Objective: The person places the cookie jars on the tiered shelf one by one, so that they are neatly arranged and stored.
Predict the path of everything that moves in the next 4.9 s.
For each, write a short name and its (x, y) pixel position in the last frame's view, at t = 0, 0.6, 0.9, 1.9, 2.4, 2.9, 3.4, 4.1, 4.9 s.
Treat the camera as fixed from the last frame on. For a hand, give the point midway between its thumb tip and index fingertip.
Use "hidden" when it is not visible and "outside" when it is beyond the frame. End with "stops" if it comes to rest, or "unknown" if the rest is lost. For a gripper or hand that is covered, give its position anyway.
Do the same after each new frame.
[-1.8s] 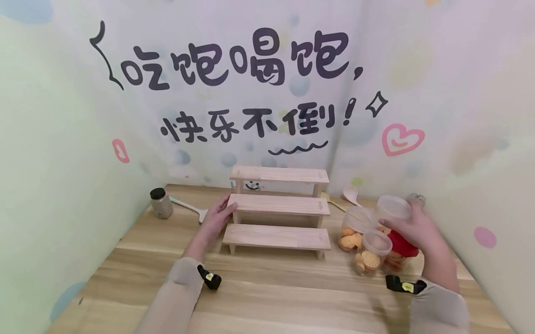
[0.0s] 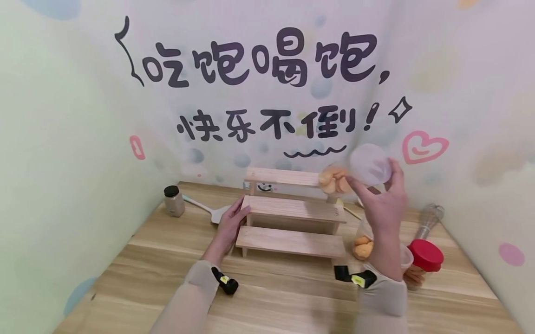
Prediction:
tall clear cookie jar: (355, 173) (301, 170) (300, 165) (291, 160) (288, 158) stops
right hand: (365, 167) (302, 167) (295, 171) (295, 171) (294, 172) (292, 173) (295, 170) (345, 184) (424, 254)

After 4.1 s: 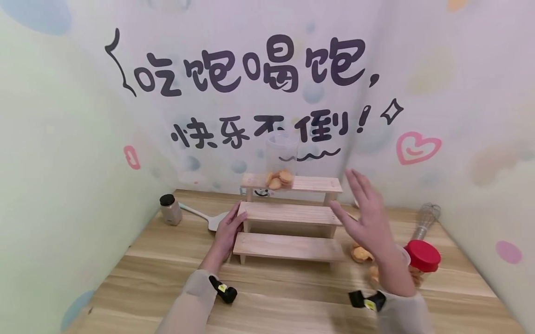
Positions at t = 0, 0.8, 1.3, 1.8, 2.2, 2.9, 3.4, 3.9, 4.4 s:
red-lidded cookie jar: (420, 263) (421, 263) (419, 260) (419, 260) (420, 260) (437, 232) (428, 199) (373, 179) (320, 170)
right hand: (338, 188) (421, 255) (415, 258) (415, 258) (417, 259) (432, 229) (422, 197) (365, 178) (315, 173)

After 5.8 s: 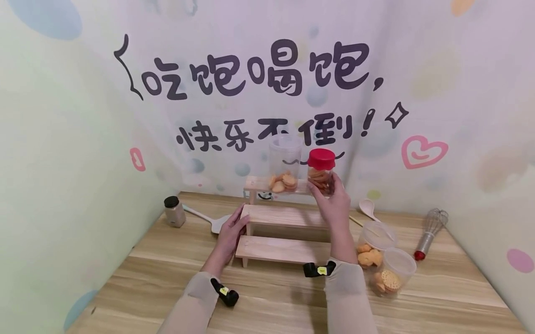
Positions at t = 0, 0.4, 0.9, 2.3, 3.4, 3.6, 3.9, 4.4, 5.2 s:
small clear cookie jar: (393, 273) (393, 273) (393, 273) (393, 273) (401, 268) (403, 264) (404, 254) (394, 237) (372, 200)
right hand: (318, 177) (322, 174) (324, 175) (397, 263) (397, 267) (399, 263) (399, 253) (391, 236) (366, 198)

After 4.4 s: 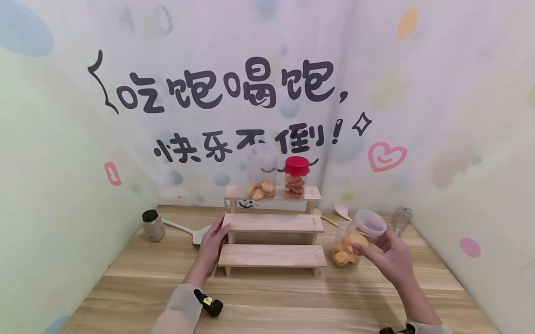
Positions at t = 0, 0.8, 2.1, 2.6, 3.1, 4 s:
small clear cookie jar: (363, 234) (341, 201) (263, 208) stops
right hand: (361, 234) (337, 200) (259, 207) (260, 207) (261, 209) (277, 200)

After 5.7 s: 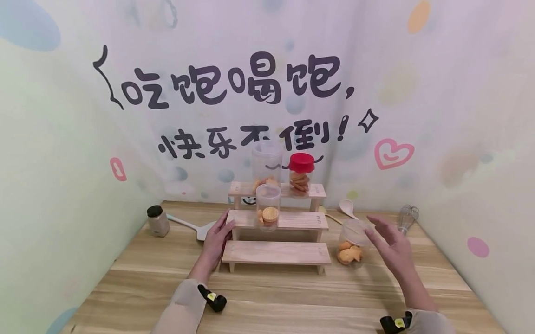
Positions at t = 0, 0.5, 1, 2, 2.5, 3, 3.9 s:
wide clear cookie jar: (352, 243) (353, 243) (353, 243) (364, 230) (346, 204) (324, 208) (308, 212)
right hand: (366, 225) (363, 234) (358, 241) (362, 230) (344, 204) (323, 208) (309, 215)

